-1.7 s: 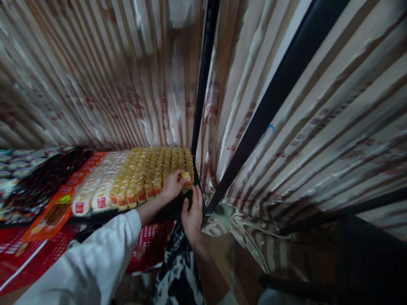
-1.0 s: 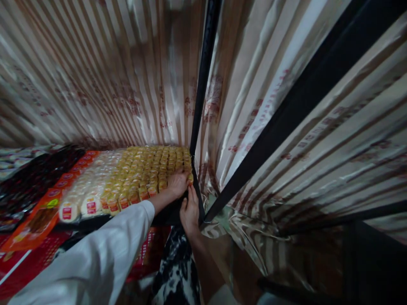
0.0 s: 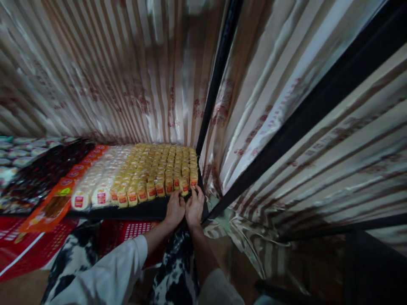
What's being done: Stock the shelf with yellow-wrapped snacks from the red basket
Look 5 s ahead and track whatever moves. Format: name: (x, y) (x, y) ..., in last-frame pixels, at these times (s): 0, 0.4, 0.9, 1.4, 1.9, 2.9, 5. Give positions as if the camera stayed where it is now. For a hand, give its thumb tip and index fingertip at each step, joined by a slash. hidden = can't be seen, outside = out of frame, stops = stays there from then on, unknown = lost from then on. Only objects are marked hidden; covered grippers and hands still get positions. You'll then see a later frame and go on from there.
left hand: (181, 199)/(184, 192) (179, 196)/(180, 185) (184, 193)/(180, 188) (183, 189)/(181, 183) (183, 187)/(182, 183) (184, 195)/(188, 188) unknown

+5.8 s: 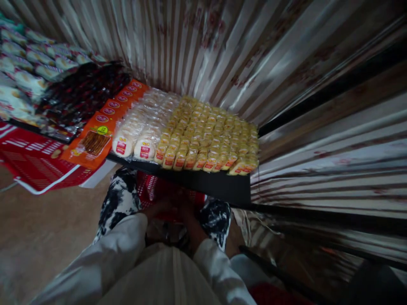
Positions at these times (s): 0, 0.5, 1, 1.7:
yellow-wrapped snack: hidden (171, 200) (183, 211) (243, 170)

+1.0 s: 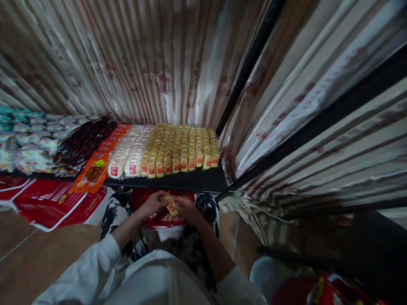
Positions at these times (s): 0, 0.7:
yellow-wrapped snack: (170, 206) (201, 159)
left hand: (172, 201)/(170, 198) (201, 155)/(198, 152)
right hand: (173, 205)/(168, 204) (221, 152)/(224, 149)

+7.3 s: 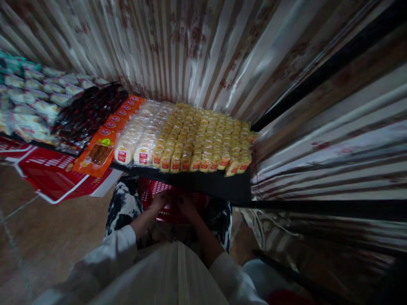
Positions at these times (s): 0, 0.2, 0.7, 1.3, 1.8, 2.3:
yellow-wrapped snack: hidden (171, 202) (179, 202) (232, 164) (265, 137) hidden
left hand: (172, 196)/(173, 194) (170, 201)/(172, 195) (179, 204)/(178, 193) (226, 161)/(232, 150) (265, 137)/(270, 130) (259, 142)/(260, 144)
right hand: (177, 200)/(174, 198) (178, 202)/(177, 196) (188, 203)/(183, 199) (255, 168)/(261, 161) (246, 167)/(253, 160) (246, 167)/(251, 160)

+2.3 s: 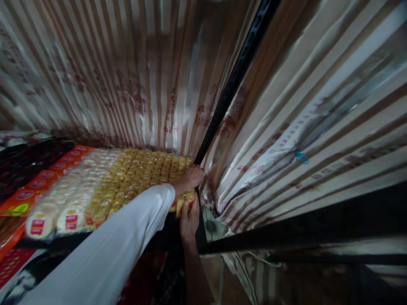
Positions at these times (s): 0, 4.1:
left hand: (199, 175)/(201, 176) (117, 278)/(125, 270)
right hand: (188, 203)/(194, 193) (152, 243)/(147, 235)

